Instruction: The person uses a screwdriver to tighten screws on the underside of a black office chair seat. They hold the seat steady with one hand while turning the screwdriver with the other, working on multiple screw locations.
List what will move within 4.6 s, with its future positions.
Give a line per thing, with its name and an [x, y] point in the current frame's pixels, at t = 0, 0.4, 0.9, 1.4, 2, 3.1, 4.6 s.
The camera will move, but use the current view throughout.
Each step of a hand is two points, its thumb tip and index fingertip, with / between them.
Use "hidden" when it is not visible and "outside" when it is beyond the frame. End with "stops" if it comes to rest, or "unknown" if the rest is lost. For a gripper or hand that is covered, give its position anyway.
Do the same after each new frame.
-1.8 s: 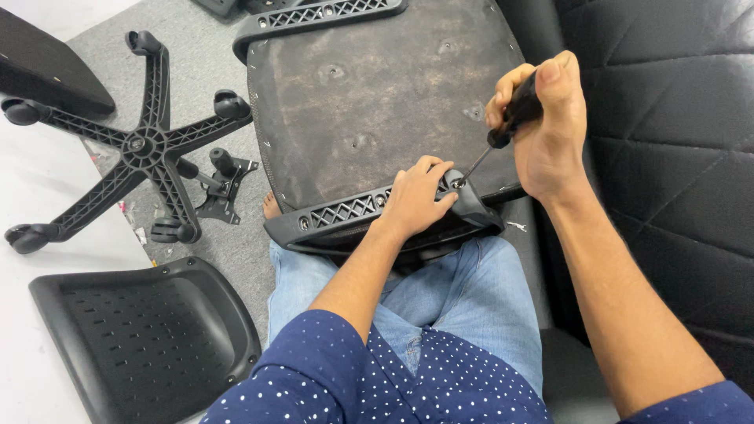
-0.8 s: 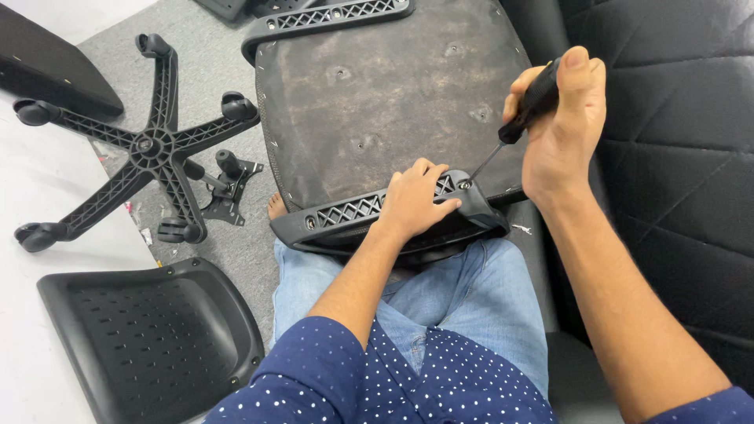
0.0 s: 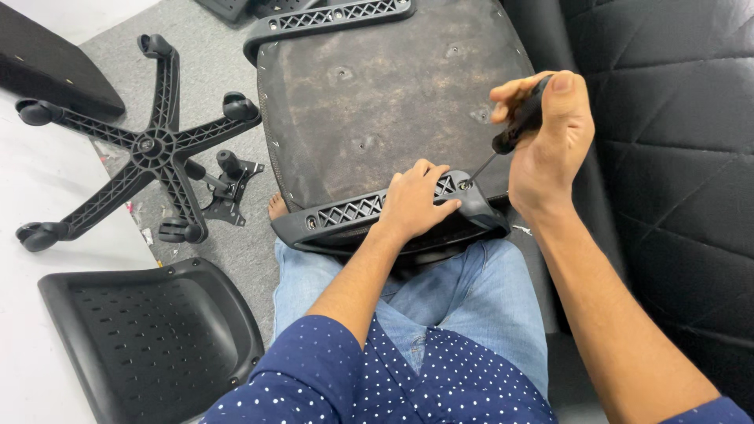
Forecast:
right hand: [560, 79]/[533, 97] [575, 69]/[555, 93] [562, 69]/[524, 90] [552, 80]/[556, 96] [546, 86]/[548, 90] [583, 58]/[535, 76] [571, 74]/[552, 91]

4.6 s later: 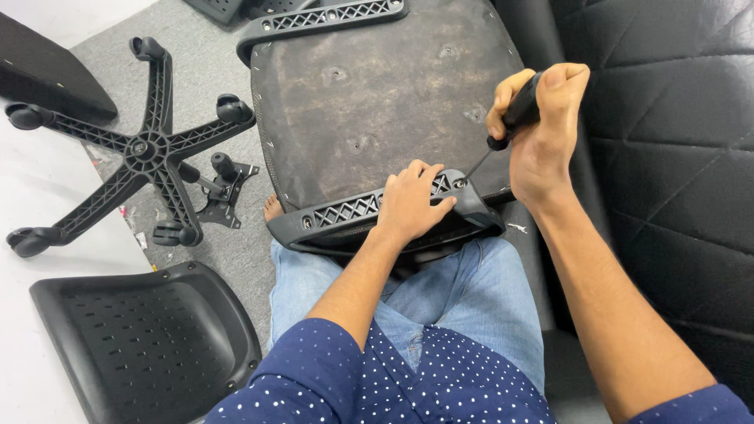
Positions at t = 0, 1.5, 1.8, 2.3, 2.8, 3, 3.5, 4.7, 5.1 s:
black-handled screwdriver: [507, 132] [515, 129] [522, 134] [515, 133] [515, 127] [512, 121] [513, 123] [501, 128] [509, 130]
right hand: [561, 72]/[543, 89] [592, 59]/[532, 87] [578, 70]/[569, 89] [567, 67]/[554, 86] [574, 59]/[548, 77] [587, 63]/[522, 78] [593, 64]/[515, 95] [548, 69]/[537, 80] [565, 68]/[526, 82]

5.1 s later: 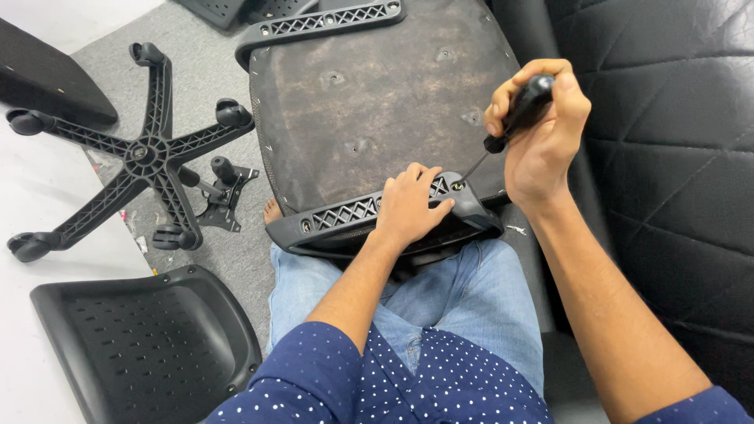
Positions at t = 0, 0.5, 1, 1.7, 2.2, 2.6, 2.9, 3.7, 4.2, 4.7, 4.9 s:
right hand: [560, 72]/[521, 85] [571, 65]/[527, 69] [574, 73]/[512, 95] [555, 63]/[554, 75] [572, 63]/[554, 61] [572, 64]/[538, 74] [568, 63]/[520, 85] [581, 69]/[505, 99] [558, 68]/[527, 82] [559, 62]/[533, 74] [581, 57]/[520, 75]

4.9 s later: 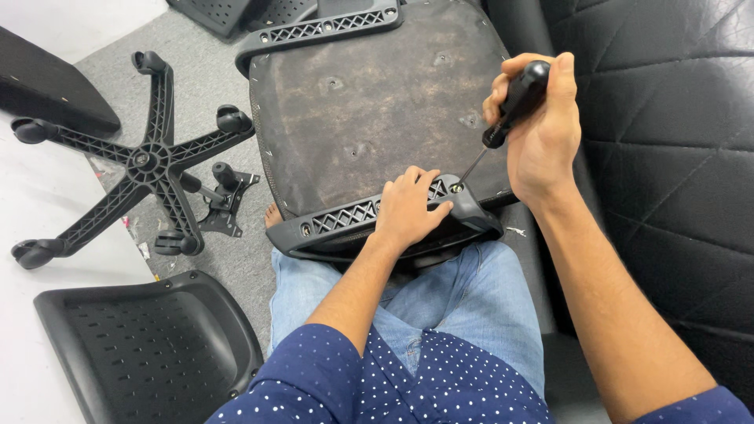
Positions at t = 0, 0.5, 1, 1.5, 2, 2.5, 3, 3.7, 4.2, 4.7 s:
right hand: [571, 61]/[512, 78] [561, 69]/[507, 83] [576, 61]/[521, 82] [575, 60]/[520, 82] [559, 63]/[521, 78] [551, 71]/[519, 82] [561, 69]/[530, 77] [575, 67]/[514, 72] [565, 69]/[508, 72] [548, 69]/[509, 81]

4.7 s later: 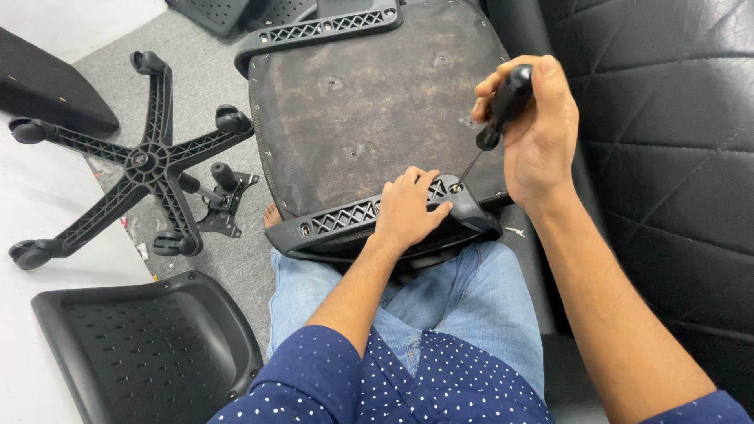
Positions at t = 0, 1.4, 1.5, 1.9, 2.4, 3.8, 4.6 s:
black-handled screwdriver: [495, 127] [508, 131] [504, 134] [506, 133] [502, 132] [510, 128] [519, 126]
left hand: [450, 207]/[436, 173] [450, 207]/[436, 172] [451, 206]/[437, 171] [450, 206]/[436, 172] [451, 206]/[437, 172] [450, 206]/[437, 173] [449, 207]/[455, 182]
right hand: [550, 69]/[510, 81] [572, 72]/[530, 87] [542, 78]/[536, 87] [577, 68]/[513, 88] [567, 70]/[507, 96] [561, 62]/[550, 68] [550, 74]/[556, 72]

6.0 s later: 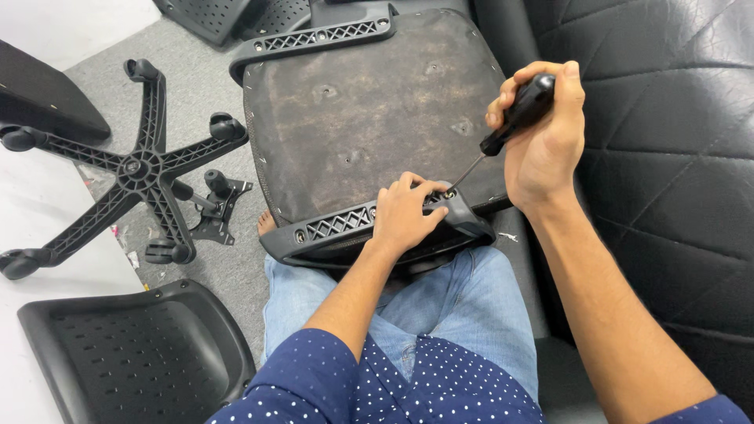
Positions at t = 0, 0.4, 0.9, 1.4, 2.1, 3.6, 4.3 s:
black-handled screwdriver: [503, 133] [520, 139] [479, 172] [426, 199] [406, 152] [374, 171] [383, 165]
small metal screw: [449, 192] [448, 195] hidden hidden [349, 233] hidden hidden
left hand: [445, 212]/[446, 190] [454, 202]/[448, 193] [437, 173]/[428, 170] [382, 169]/[397, 167] [356, 219]/[371, 219] [377, 233]/[363, 195] [372, 238]/[367, 201]
right hand: [578, 67]/[520, 89] [571, 71]/[539, 90] [452, 174]/[463, 170] [408, 207]/[411, 187] [420, 107]/[415, 99] [389, 132]/[372, 152] [400, 105]/[386, 140]

